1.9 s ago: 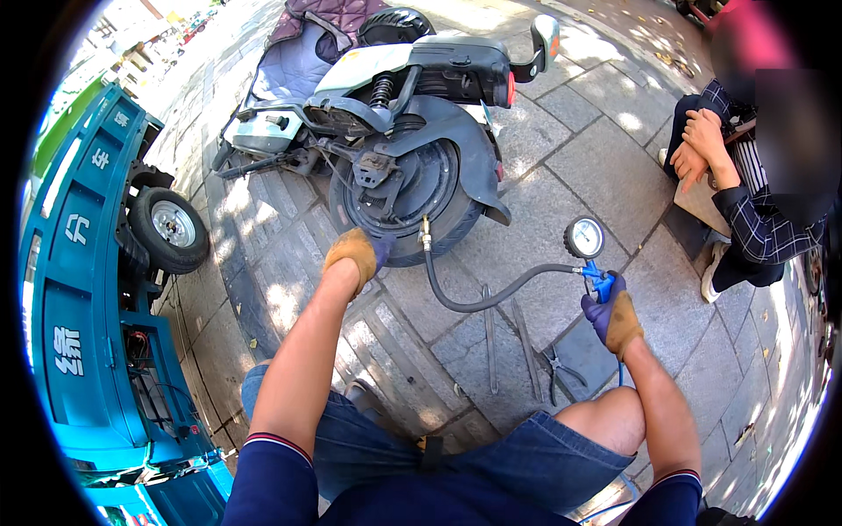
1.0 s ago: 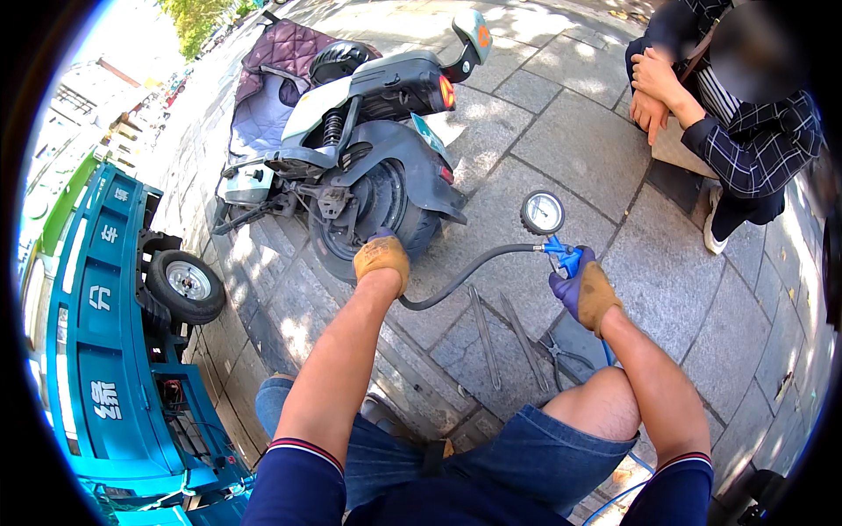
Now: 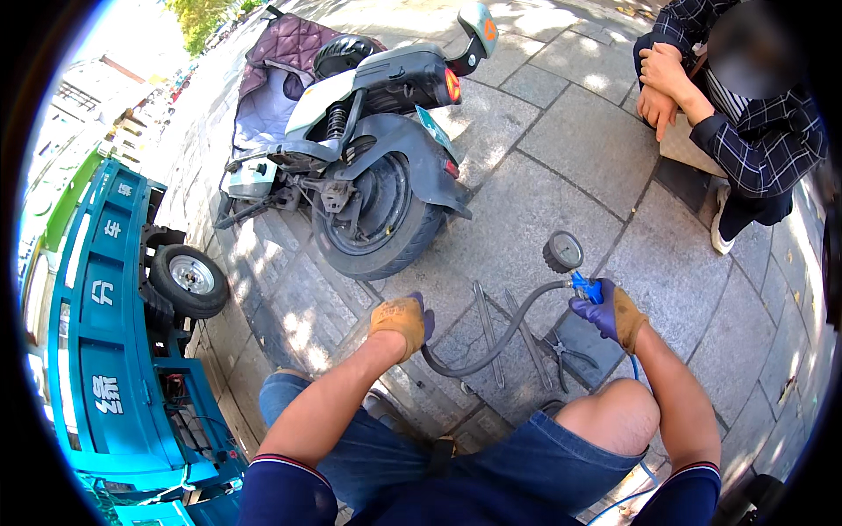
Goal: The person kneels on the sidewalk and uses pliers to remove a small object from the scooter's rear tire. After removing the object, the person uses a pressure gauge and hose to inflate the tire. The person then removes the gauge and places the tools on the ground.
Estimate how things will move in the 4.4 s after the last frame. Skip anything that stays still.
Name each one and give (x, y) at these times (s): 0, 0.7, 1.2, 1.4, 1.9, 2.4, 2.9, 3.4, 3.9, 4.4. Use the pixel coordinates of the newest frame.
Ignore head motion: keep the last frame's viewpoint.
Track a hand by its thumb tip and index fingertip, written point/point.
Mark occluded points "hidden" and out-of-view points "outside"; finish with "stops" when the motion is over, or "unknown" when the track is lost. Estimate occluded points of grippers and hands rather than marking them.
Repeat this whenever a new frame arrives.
blue tire inflator with pressure gauge and hose: (580, 285) (586, 392) (586, 392) (586, 392) (586, 392) (586, 397) (590, 396) (707, 413) (690, 485) (673, 447)
scooter rear wheel: (375, 210) (367, 216) (390, 206) (367, 218) (380, 228) stops
left hand: (427, 311)/(412, 299) (356, 231)/(351, 226) (379, 238)/(376, 229) (368, 247)/(370, 238) (416, 373)/(409, 362) (428, 369)/(432, 366) (367, 304)/(365, 302) (429, 311)/(427, 305) (470, 343)/(492, 338) (462, 350)/(465, 351)
right hand: (573, 307)/(593, 297) (657, 370)/(660, 380) (680, 368)/(679, 370) (670, 365)/(671, 368) (663, 383)/(667, 390) (617, 404)/(624, 404) (614, 412)/(620, 409) (742, 437)/(751, 395) (710, 515)/(733, 481) (686, 447)/(698, 439)

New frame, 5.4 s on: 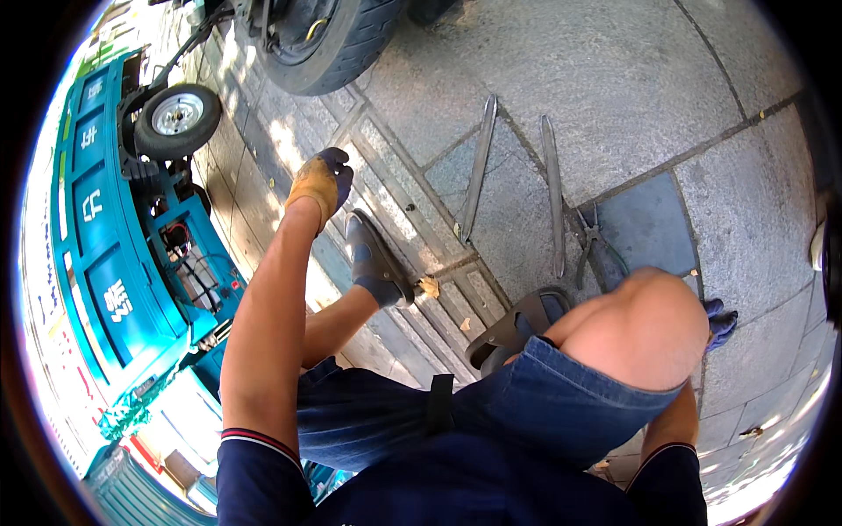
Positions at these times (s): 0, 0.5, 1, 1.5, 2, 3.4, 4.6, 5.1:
steel tire lever: (479, 168) (479, 168) (479, 168) (479, 168) (479, 168) (533, 207) (433, 278) (433, 278)
steel tire lever: (554, 196) (554, 196) (554, 196) (554, 196) (554, 196) (536, 212) (461, 294) (461, 294)
green-handled pliers: (593, 241) (593, 241) (593, 241) (593, 241) (511, 249) (535, 243) (473, 305) (473, 305)
left hand: (344, 174)/(341, 161) (314, 238)/(311, 229) (351, 174)/(345, 154) (359, 160)/(357, 132) (358, 157)/(357, 130) (368, 156)/(365, 148) (370, 185)/(363, 153) (337, 95)/(327, 58)
right hand: (718, 301)/(736, 315) (719, 296)/(734, 313) (721, 312)/(733, 311) (608, 310)/(650, 308) (485, 267)/(494, 262) (511, 256)/(527, 257) (629, 348)/(643, 345) (587, 396)/(600, 393)

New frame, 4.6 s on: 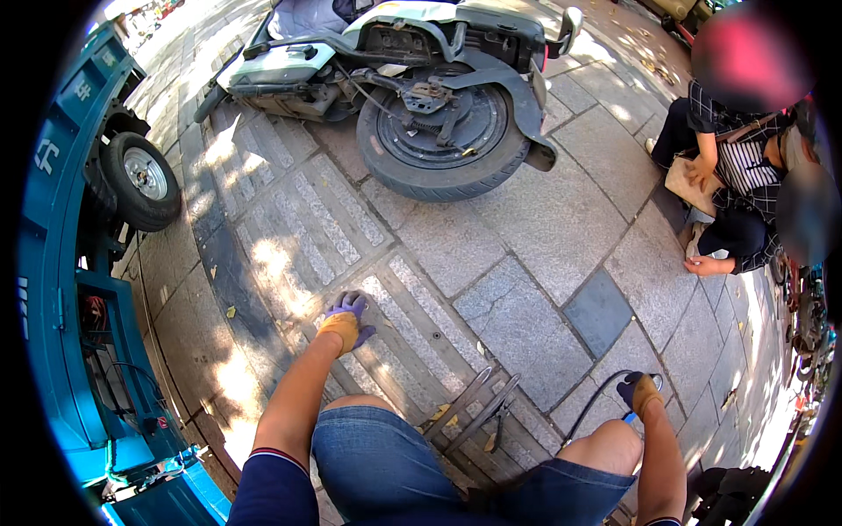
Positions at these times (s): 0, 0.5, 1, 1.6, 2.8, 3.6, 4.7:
left hand: (368, 330)/(361, 299) (416, 216)/(402, 187) (517, 248)/(526, 222) (464, 387)/(476, 366) (576, 426)/(573, 413) (323, 269)/(303, 266) (329, 280)/(307, 274)
right hand: (618, 391)/(623, 386) (598, 465)/(605, 460) (593, 474)/(601, 471) (617, 420)/(626, 419) (642, 402)/(638, 393) (581, 284)/(578, 275) (494, 138)/(507, 141)

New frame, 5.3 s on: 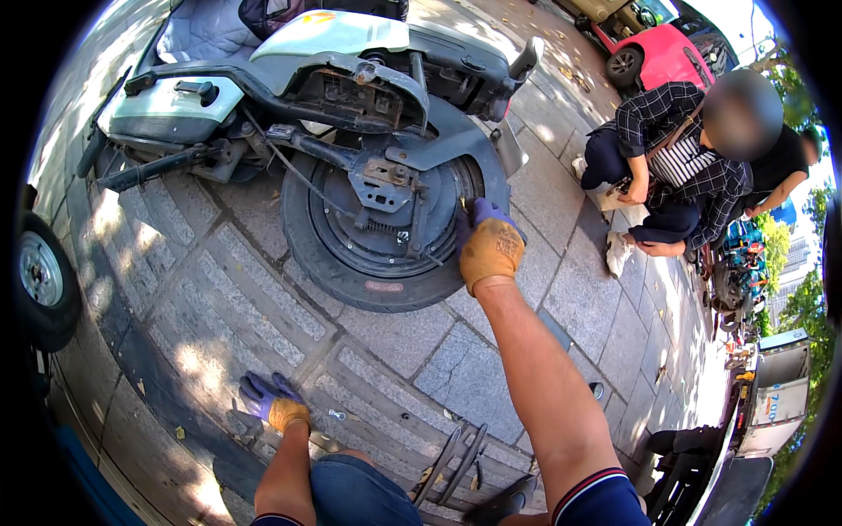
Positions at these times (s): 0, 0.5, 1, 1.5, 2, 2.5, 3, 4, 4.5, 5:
left hand: (273, 376)/(246, 373) (272, 376)/(248, 372) (284, 391)/(270, 381) (292, 402)/(285, 394) (293, 404)/(290, 401) (291, 404)/(285, 404) (292, 408)/(291, 405) (288, 396)/(283, 392) (289, 389)/(281, 378) (294, 381)/(283, 364)
right hand: (467, 216)/(473, 209) (469, 218)/(480, 185) (463, 221)/(470, 183) (469, 223)/(475, 180) (471, 221)/(482, 170) (469, 220)/(472, 197) (464, 223)/(464, 199) (452, 229)/(452, 221) (454, 250)/(469, 217) (422, 305)/(434, 273)

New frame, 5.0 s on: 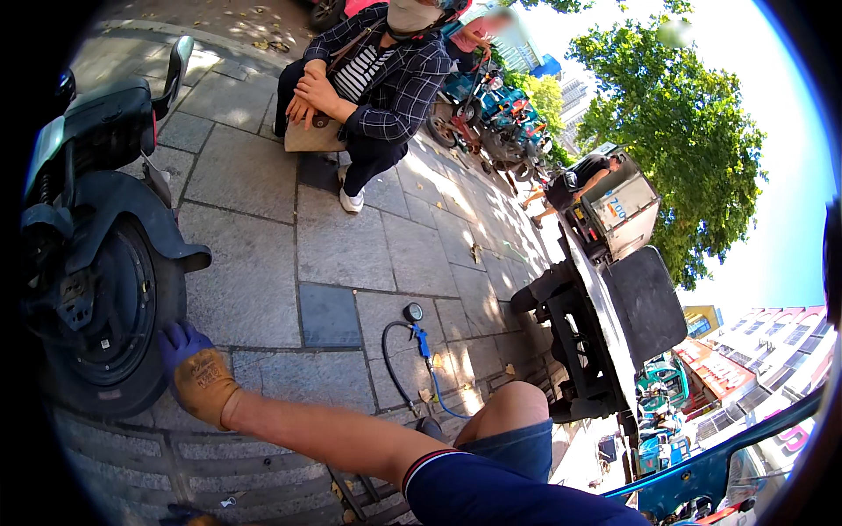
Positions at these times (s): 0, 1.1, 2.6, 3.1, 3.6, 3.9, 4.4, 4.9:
blue tire inflator with pressure gauge and hose: (420, 335) (420, 335) (420, 335) (422, 340) (441, 375) (455, 397) (435, 384) (438, 389)
steel tire lever: (345, 493) (345, 493) (333, 466) (329, 456) (286, 428) (306, 426) (289, 439) (270, 424)
steel tire lever: (368, 488) (368, 488) (367, 439) (373, 431) (323, 419) (340, 421) (331, 421) (303, 424)
green-handled pliers: (365, 449) (365, 449) (365, 449) (348, 442) (306, 443) (320, 445) (310, 441) (294, 445)
left hand: (194, 500)/(176, 494) outside (336, 479)/(309, 473) (324, 460)/(311, 457) (270, 438)/(266, 439) (289, 438)/(280, 440) (284, 447)/(282, 444) (265, 440)/(247, 440)
right hand: (175, 371)/(163, 336) (413, 336)/(406, 327) (426, 367)/(434, 359) (429, 365)/(429, 364) (440, 398)/(439, 397) (444, 416)/(442, 414) (431, 409)/(430, 409) (429, 402)/(430, 403)

